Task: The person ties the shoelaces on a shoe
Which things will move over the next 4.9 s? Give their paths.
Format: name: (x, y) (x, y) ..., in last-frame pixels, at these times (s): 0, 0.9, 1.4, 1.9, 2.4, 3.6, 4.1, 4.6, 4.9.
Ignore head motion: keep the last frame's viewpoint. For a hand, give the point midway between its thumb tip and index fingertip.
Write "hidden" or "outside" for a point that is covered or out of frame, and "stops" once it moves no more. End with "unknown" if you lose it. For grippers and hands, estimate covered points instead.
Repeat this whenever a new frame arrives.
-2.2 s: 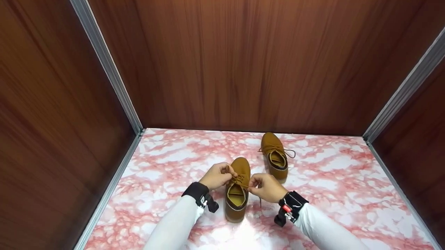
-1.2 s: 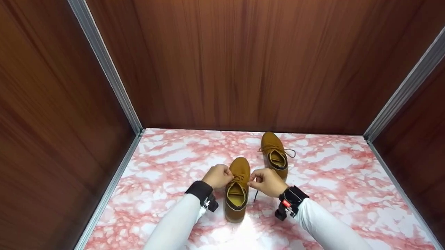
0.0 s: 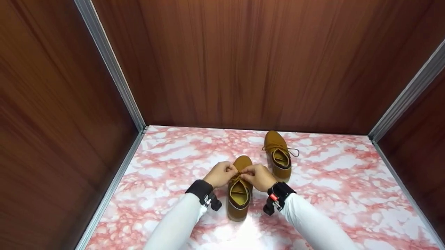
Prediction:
right hand: (244, 173) (247, 173) (247, 174) (249, 176) (248, 175) (248, 176) (251, 175) (248, 187) (247, 185)

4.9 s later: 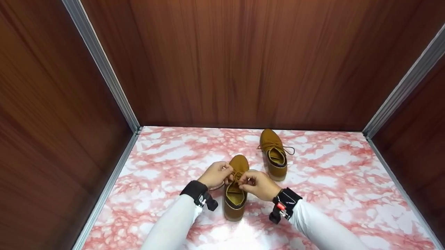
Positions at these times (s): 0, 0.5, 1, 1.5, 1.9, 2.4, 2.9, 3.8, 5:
brown shoelace: (236, 178) (236, 176) (233, 176) (230, 177) (232, 177) (231, 177) (232, 179) (229, 189) (231, 171)
left hand: (236, 169) (232, 166) (220, 169) (222, 168) (231, 170) (225, 173) (221, 175) (219, 182) (224, 177)
right hand: (243, 184) (251, 175) (260, 173) (260, 176) (261, 177) (267, 174) (270, 176) (273, 182) (265, 182)

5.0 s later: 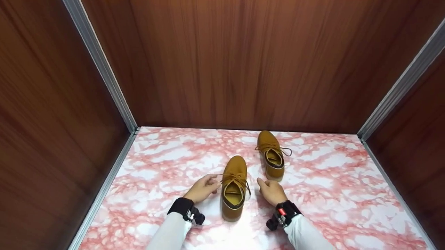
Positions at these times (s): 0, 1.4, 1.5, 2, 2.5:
tan suede shoe: (234, 188) (234, 185) (234, 182) (233, 161) (232, 159)
left hand: (222, 177) (233, 186) (232, 182) (229, 164) (230, 158)
right hand: (263, 183) (243, 195) (243, 191) (243, 169) (246, 161)

